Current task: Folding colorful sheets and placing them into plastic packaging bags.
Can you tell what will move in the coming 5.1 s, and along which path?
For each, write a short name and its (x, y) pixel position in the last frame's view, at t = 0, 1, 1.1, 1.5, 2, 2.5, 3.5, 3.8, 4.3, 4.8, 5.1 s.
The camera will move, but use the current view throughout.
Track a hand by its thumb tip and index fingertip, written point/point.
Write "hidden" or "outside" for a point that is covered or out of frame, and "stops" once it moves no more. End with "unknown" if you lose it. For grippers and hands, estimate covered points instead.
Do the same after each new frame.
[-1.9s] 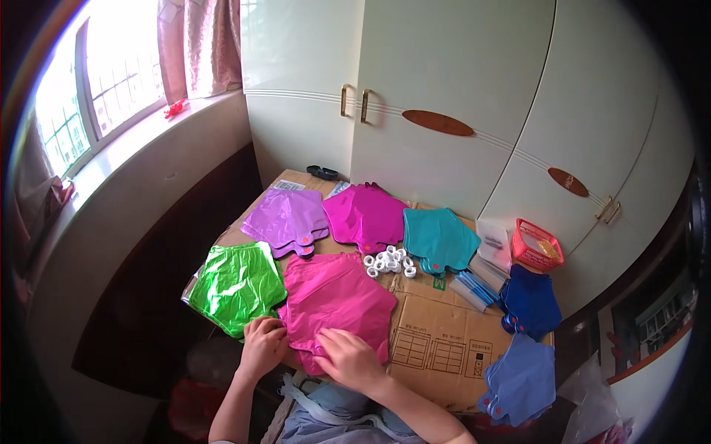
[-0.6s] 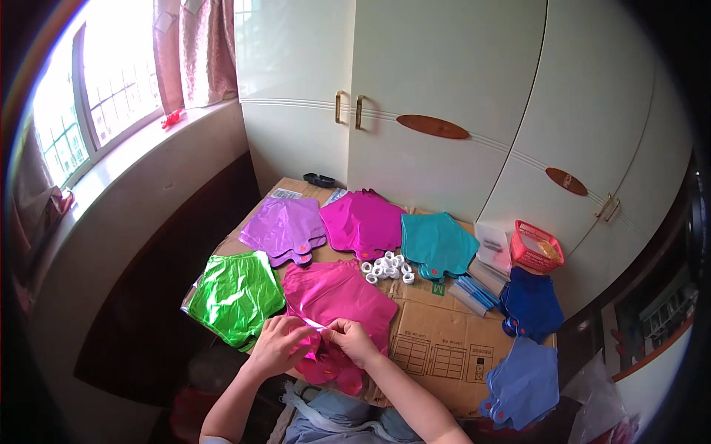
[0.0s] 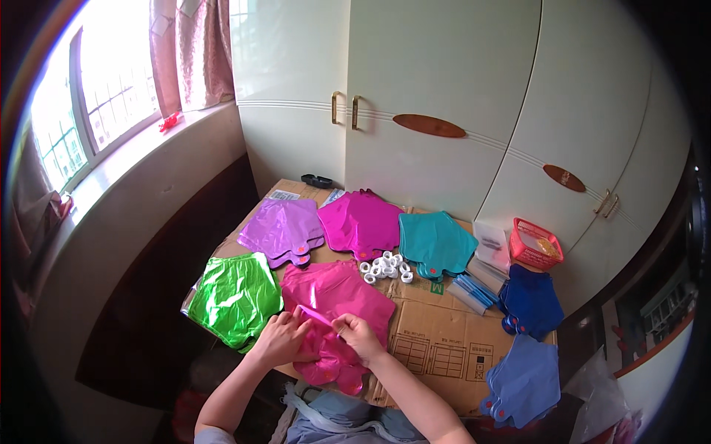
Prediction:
pink foil sheet: (339, 302) (441, 343) (439, 343) (437, 351) stops
light blue foil sheet, with other sheets bunched under it: (523, 380) (523, 380) (523, 380) (523, 380) (527, 379) (532, 377) (518, 273) (527, 282) (535, 296) stops
left hand: (315, 357)/(312, 323) outside outside outside (468, 382)/(478, 377) (483, 383)/(494, 377) (481, 344)/(489, 332) (486, 328)/(491, 320) (491, 322)/(495, 316) (498, 316)/(501, 302) (501, 314)/(514, 296)
right hand: (333, 320)/(332, 325) (407, 392)/(417, 381) (409, 392)/(419, 379) (491, 380)/(503, 368) (496, 387)/(500, 387) (512, 385)/(509, 387) (518, 303)/(518, 302) (538, 302)/(539, 304) (512, 311)/(513, 314) (509, 308)/(511, 307) (513, 304)/(514, 306)

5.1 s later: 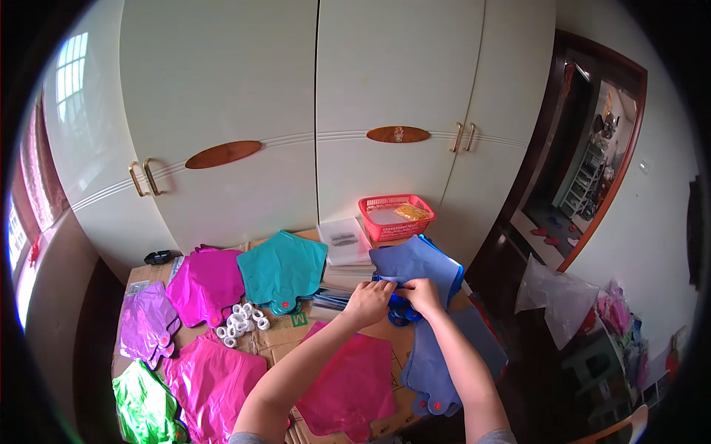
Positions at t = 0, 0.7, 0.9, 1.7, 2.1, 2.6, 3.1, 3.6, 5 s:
light blue foil sheet, with other sheets bunched under it: (417, 269) (486, 201) (393, 164) (264, 266) (265, 265) (287, 241) (268, 175) (172, 291) (171, 228)
left hand: (388, 306)/(392, 283) (385, 309)/(392, 297) (347, 293)/(354, 274) (246, 299)/(250, 290) (253, 293)/(256, 284) (264, 299)/(264, 298) (235, 289)/(237, 283) (189, 310)/(184, 299) (203, 320)/(203, 307)
right hand: (397, 289)/(400, 289) (472, 190)/(469, 184) (357, 197)/(353, 193) (271, 291)/(273, 289) (270, 291)/(277, 285) (320, 241)/(322, 244) (268, 198)/(260, 196) (207, 320)/(211, 316) (197, 192)/(198, 185)

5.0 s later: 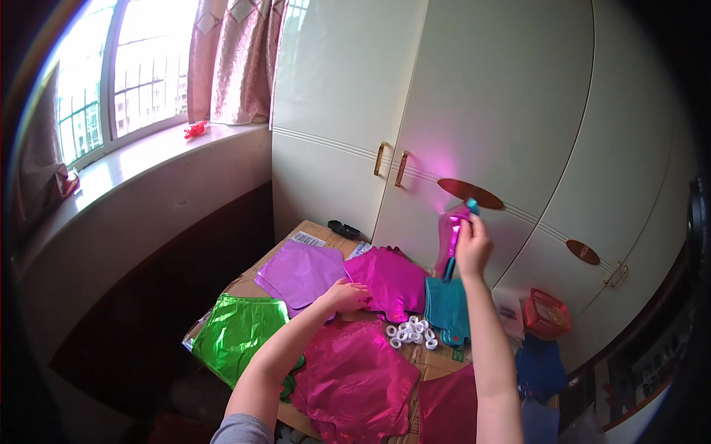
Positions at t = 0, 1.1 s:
light blue foil sheet, with other sheets bunched under it: (453, 236) (313, 272)
left hand: (364, 307)/(369, 297) (270, 279)/(262, 261)
right hand: (466, 218)/(467, 213) (307, 296)/(305, 293)

